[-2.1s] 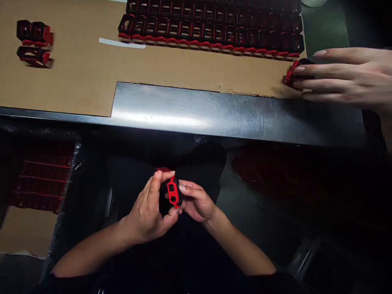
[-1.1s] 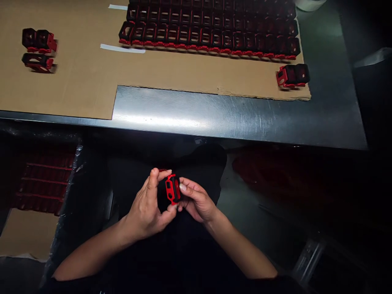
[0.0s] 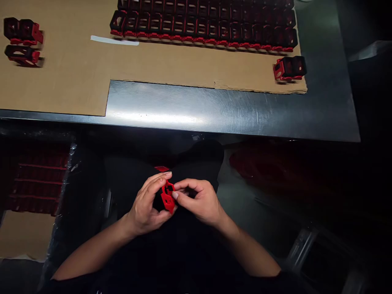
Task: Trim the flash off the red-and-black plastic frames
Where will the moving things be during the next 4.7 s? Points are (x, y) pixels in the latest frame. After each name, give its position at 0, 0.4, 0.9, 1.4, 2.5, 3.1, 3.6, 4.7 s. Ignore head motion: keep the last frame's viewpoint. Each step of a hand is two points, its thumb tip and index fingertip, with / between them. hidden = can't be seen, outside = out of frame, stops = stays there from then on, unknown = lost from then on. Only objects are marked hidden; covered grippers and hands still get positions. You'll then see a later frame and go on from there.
red-and-black plastic frame: (167, 197) (168, 201) (169, 203) (168, 202) (167, 203) (168, 202) (169, 204) (160, 190)
left hand: (175, 203)/(168, 177) (175, 205)/(170, 186) (174, 206)/(170, 188) (173, 204)/(169, 187) (173, 206)/(166, 184) (175, 209)/(165, 179) (174, 208)/(169, 183) (166, 217)/(159, 174)
right hand: (172, 192)/(170, 191) (171, 196)/(168, 196) (172, 198)/(168, 199) (171, 197)/(168, 198) (171, 197)/(167, 195) (171, 193)/(165, 191) (171, 193)/(169, 196) (166, 200)/(159, 193)

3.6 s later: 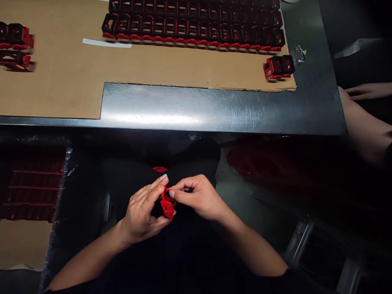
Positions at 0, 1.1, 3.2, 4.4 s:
red-and-black plastic frame: (167, 204) (158, 191) hidden hidden
red-and-black plastic frame: (287, 65) (287, 65) (295, 50) (169, 191)
red-and-black plastic frame: (273, 68) (273, 68) (278, 55) (149, 199)
left hand: (172, 208)/(166, 183) (165, 217)/(157, 174) (122, 192)/(124, 178) (166, 196)/(170, 187)
right hand: (170, 194)/(167, 196) (165, 200)/(158, 194) (271, 60)/(304, 45) (158, 201)/(167, 171)

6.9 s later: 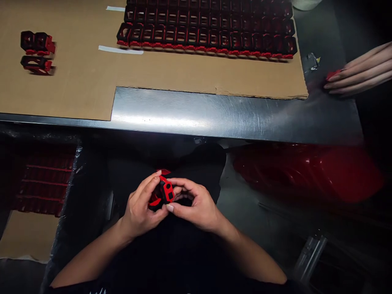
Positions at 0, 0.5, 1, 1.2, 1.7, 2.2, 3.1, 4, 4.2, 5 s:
red-and-black plastic frame: (167, 191) (172, 198) (169, 187) (165, 193) (164, 200) (165, 204) (166, 204) (163, 201) (163, 201) (164, 198)
red-and-black plastic frame: (154, 200) (155, 208) (155, 200) (151, 199) (151, 211) hidden hidden (148, 216) (150, 211) (150, 206)
left hand: (168, 200)/(161, 175) (172, 209)/(152, 182) (167, 205)/(170, 176) (157, 205)/(166, 184) (168, 210)/(161, 204) (162, 210)/(161, 213) (163, 209)/(162, 214) (166, 211)/(159, 205) (167, 211)/(158, 202) (170, 215)/(158, 198)
right hand: (166, 207)/(165, 181) (175, 200)/(166, 187) (169, 196)/(164, 191) (172, 201)/(160, 198) (170, 197)/(166, 198) (170, 201)/(164, 200) (168, 202)/(164, 201) (171, 203)/(162, 196) (168, 197)/(163, 195) (169, 206)/(163, 200)

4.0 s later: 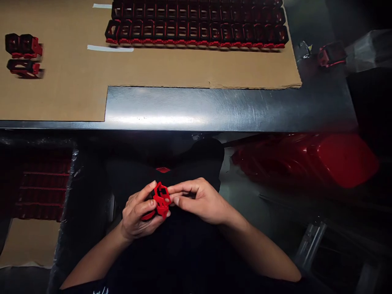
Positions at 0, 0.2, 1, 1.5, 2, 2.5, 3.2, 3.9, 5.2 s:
red-and-black plastic frame: (162, 199) (162, 199) (163, 196) (164, 198) (160, 196) (161, 193) (118, 207) (63, 237) hidden
red-and-black plastic frame: (148, 215) (150, 210) (150, 205) (148, 205) (146, 202) (147, 201) (101, 215) hidden (167, 186)
left hand: (166, 209)/(158, 203) (167, 209)/(158, 200) (170, 212)/(157, 196) (172, 214)/(151, 183) (168, 216)/(146, 177) (167, 210)/(157, 183) (96, 220)/(98, 204) (67, 232)/(67, 232) (166, 199)/(169, 171)
right hand: (170, 200)/(161, 194) (167, 195)/(162, 193) (169, 204)/(162, 197) (172, 201)/(163, 204) (166, 204)/(163, 198) (162, 208)/(165, 196) (132, 216)/(126, 197) (155, 182)/(157, 177) (164, 199)/(162, 168)

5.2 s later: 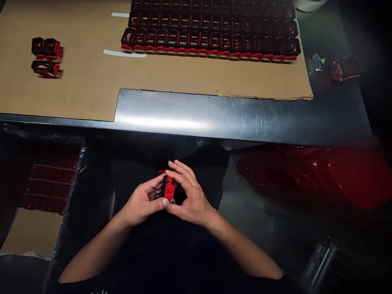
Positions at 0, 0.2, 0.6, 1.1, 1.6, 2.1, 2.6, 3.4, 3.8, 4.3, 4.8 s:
red-and-black plastic frame: (169, 189) (165, 186) (168, 188) (166, 191) (168, 195) (172, 199) (171, 188) (162, 202) (161, 197) stops
left hand: (168, 202)/(172, 174) (164, 201)/(163, 169) (161, 203)/(166, 170) (168, 204)/(157, 170) (168, 200)/(148, 198) (169, 207)/(140, 195) (169, 209)/(166, 173) (170, 214)/(152, 188) (169, 216)/(151, 180) (169, 217)/(152, 178) (169, 215)/(155, 176)
right hand: (165, 201)/(166, 171) (179, 197)/(173, 179) (167, 205)/(168, 205) (176, 200)/(167, 196) (166, 204)/(166, 189) (177, 196)/(171, 185) (168, 198)/(167, 194) (167, 199)/(165, 200) (169, 197)/(168, 200) (168, 202)/(162, 203) (167, 203)/(162, 207)

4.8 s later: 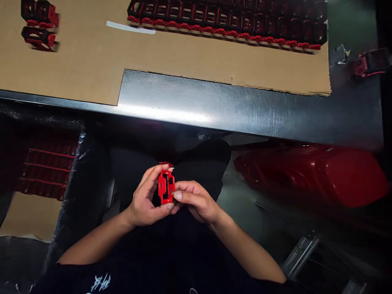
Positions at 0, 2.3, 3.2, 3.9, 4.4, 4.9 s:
red-and-black plastic frame: (167, 187) (165, 193) (165, 180) (41, 226) hidden hidden
left hand: (173, 205)/(161, 166) (170, 205)/(146, 179) (161, 203)/(156, 168) (45, 216)/(41, 216) unknown
right hand: (172, 194)/(165, 197) (175, 203)/(170, 210) (165, 192)/(163, 180) (149, 184)/(146, 177) (188, 149)/(181, 146) outside

